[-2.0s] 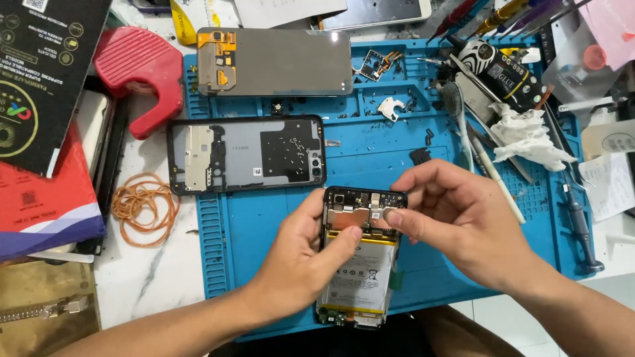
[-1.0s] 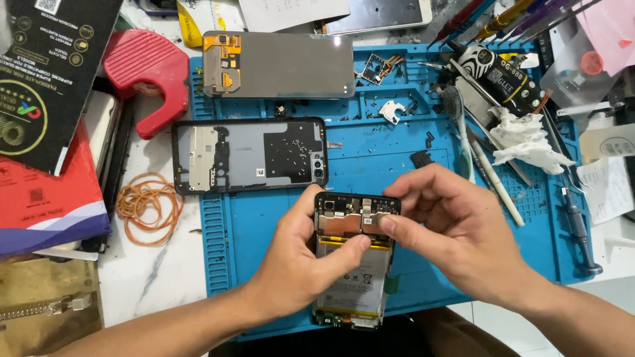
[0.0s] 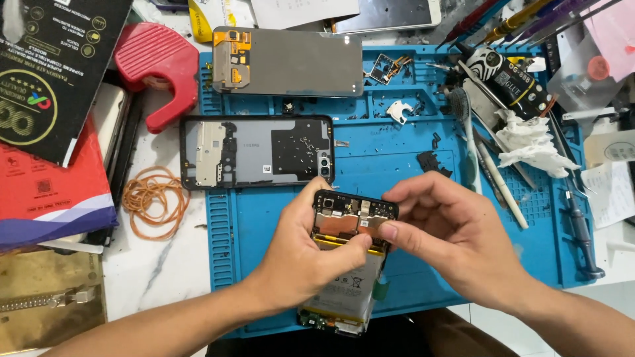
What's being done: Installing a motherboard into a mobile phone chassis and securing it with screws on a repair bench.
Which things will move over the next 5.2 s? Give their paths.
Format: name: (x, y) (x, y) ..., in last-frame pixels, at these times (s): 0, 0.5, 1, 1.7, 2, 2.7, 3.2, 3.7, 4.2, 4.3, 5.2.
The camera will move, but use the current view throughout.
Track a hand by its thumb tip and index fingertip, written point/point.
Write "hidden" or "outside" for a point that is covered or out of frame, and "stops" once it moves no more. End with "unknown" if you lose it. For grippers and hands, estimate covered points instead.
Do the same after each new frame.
left hand: (370, 239)/(349, 218) (369, 231)/(357, 201) (367, 230)/(355, 200) (368, 230)/(354, 204) (370, 229)/(356, 203) (371, 229)/(356, 205) (371, 227)/(360, 203) (371, 229)/(357, 204) (373, 230)/(351, 204) (372, 223)/(349, 207) (373, 224)/(344, 214)
right hand: (387, 230)/(386, 204) (392, 238)/(383, 186) (385, 233)/(378, 183) (384, 236)/(379, 203) (415, 241)/(412, 213) (405, 220)/(390, 215) (404, 219)/(389, 216) (396, 225)/(390, 214) (390, 226)/(388, 216) (388, 226)/(389, 218) (389, 232)/(395, 225)

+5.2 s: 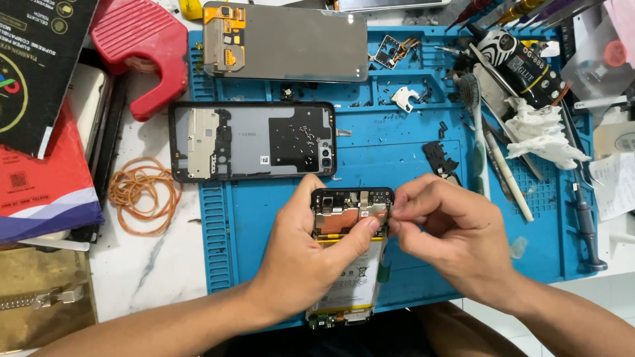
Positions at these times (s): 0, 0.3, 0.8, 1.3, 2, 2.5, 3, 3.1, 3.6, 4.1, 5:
right hand: (394, 229)/(400, 223) (392, 228)/(407, 229) (394, 230)/(411, 231) (396, 230)/(410, 230) (392, 228)/(409, 231) (402, 229)/(402, 209) (392, 236)/(402, 233) (389, 237)/(407, 235) (390, 239)/(404, 237) (388, 234)/(404, 234) (401, 240)/(402, 220)

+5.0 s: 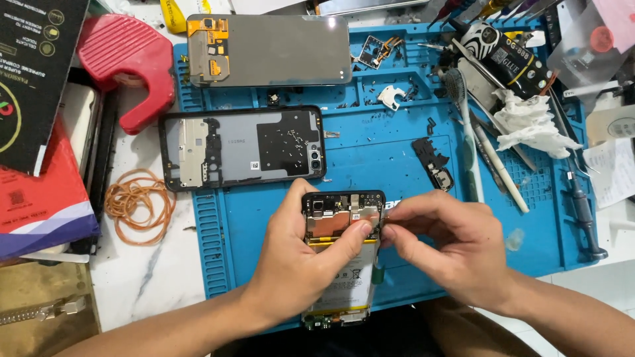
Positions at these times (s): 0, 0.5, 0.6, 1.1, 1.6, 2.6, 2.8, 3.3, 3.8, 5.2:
open phone chassis with battery: (340, 260) (341, 261) (341, 261) (341, 262) (348, 268) (347, 269) (347, 269) (347, 267) (346, 266) (340, 274)
left hand: (367, 225)/(336, 212) (370, 226)/(346, 209) (369, 226)/(342, 212) (370, 230)/(335, 217) (375, 239)/(341, 225) (374, 241)/(338, 225) (375, 241)/(341, 226) (376, 239)/(340, 221) (375, 237)/(340, 220) (364, 222)/(328, 233)
right hand: (390, 238)/(390, 218) (390, 221)/(388, 211) (390, 222)/(390, 207) (389, 222)/(392, 210) (392, 221)/(399, 212) (390, 223)/(399, 216) (388, 223)/(397, 216) (391, 221)/(396, 217) (389, 221)/(396, 216) (389, 233)/(387, 218)

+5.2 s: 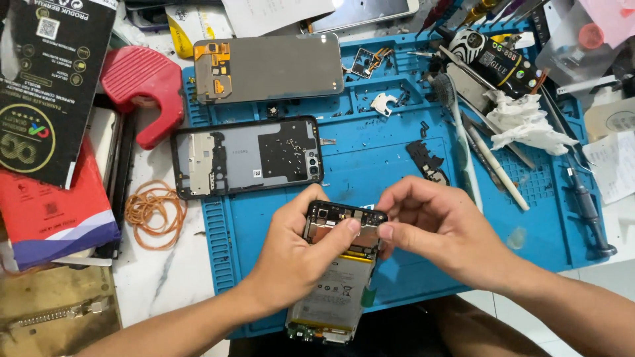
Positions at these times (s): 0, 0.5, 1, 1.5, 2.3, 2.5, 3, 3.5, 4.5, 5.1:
open phone chassis with battery: (335, 272) (387, 230) (321, 177) (311, 174) (334, 175) (336, 166) (335, 165) (337, 168) (344, 174) (339, 182)
black loudspeaker module: (427, 163) (427, 163) (424, 166) (436, 162) (386, 241) (375, 230) (375, 227) (375, 231) (389, 245) (379, 262)
left hand: (357, 222)/(323, 233) (374, 259)/(392, 224) (341, 211)/(343, 172) (331, 195)/(342, 159) (349, 230)/(336, 168) (356, 237)/(341, 165) (352, 241)/(339, 162) (353, 241)/(345, 164) (374, 262)/(347, 188) (372, 268)/(342, 190)
right hand: (381, 231)/(379, 217) (461, 201)/(445, 181) (425, 194)/(441, 158) (462, 183)/(449, 161) (417, 237)/(402, 225) (409, 224)/(396, 207) (401, 240)/(389, 211) (396, 242)/(389, 208) (407, 235)/(440, 259) (396, 266)/(416, 277)

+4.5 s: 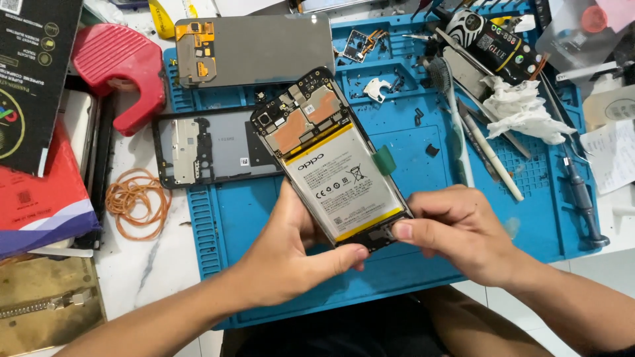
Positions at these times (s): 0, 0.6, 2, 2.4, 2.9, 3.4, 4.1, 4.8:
open phone chassis with battery: (332, 162) (324, 170) (372, 148) (378, 162) (381, 169) (352, 138) (292, 244) (224, 160)
black loudspeaker module: (379, 236) (368, 254) (386, 234) (383, 249) (378, 256) (372, 223) (384, 227) (336, 143)
left hand: (362, 254)/(336, 177) (359, 259)/(330, 179) (360, 251)/(362, 266) (361, 263)/(355, 277) (356, 252)/(372, 263) (351, 229)/(369, 218) (358, 252)/(364, 191) (225, 190)/(261, 181)
right hand: (398, 226)/(430, 250) (385, 257)/(405, 269) (424, 226)/(419, 254) (405, 241)/(385, 244) (392, 249)/(360, 233) (398, 219)/(364, 197) (482, 176)/(481, 122) (467, 193)/(461, 123)

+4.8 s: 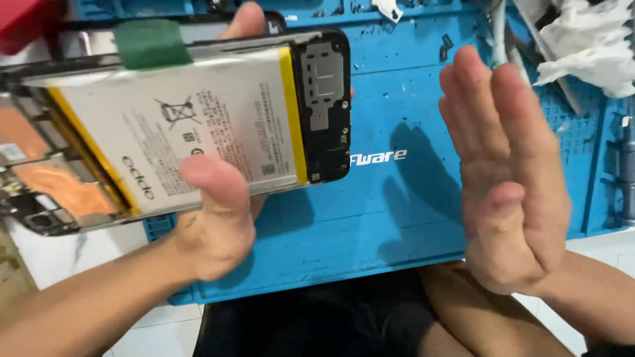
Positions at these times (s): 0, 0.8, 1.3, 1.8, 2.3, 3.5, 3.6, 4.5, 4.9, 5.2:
open phone chassis with battery: (174, 129) (313, 288) (332, 228) (295, 208) (304, 208) stops
black loudspeaker module: (323, 107) (372, 180) (410, 237) (371, 210) (372, 203) (372, 203) (372, 203) (372, 203) (372, 203) hidden
grey precision screwdriver: (628, 174) (628, 174) (628, 174) (628, 174) (628, 174) outside (607, 238) (452, 185) (433, 187) (403, 228)
left hand: (182, 166)/(230, 154) outside/(376, 222) (252, 324)/(256, 270) (202, 82)/(197, 70) (223, 84)/(218, 75) (314, 185)/(309, 168) (313, 187)/(311, 166) (308, 191)/(297, 146) (309, 191)/(298, 146) (303, 191)/(296, 148)
right hand: (502, 194)/(503, 88) (369, 278)/(378, 187) (378, 275)/(368, 179) (345, 246)/(320, 152) (627, 78)/(626, 65) outside (582, 247)/(623, 186) (401, 209)/(447, 161) (389, 209)/(427, 175) (347, 235)/(391, 206)

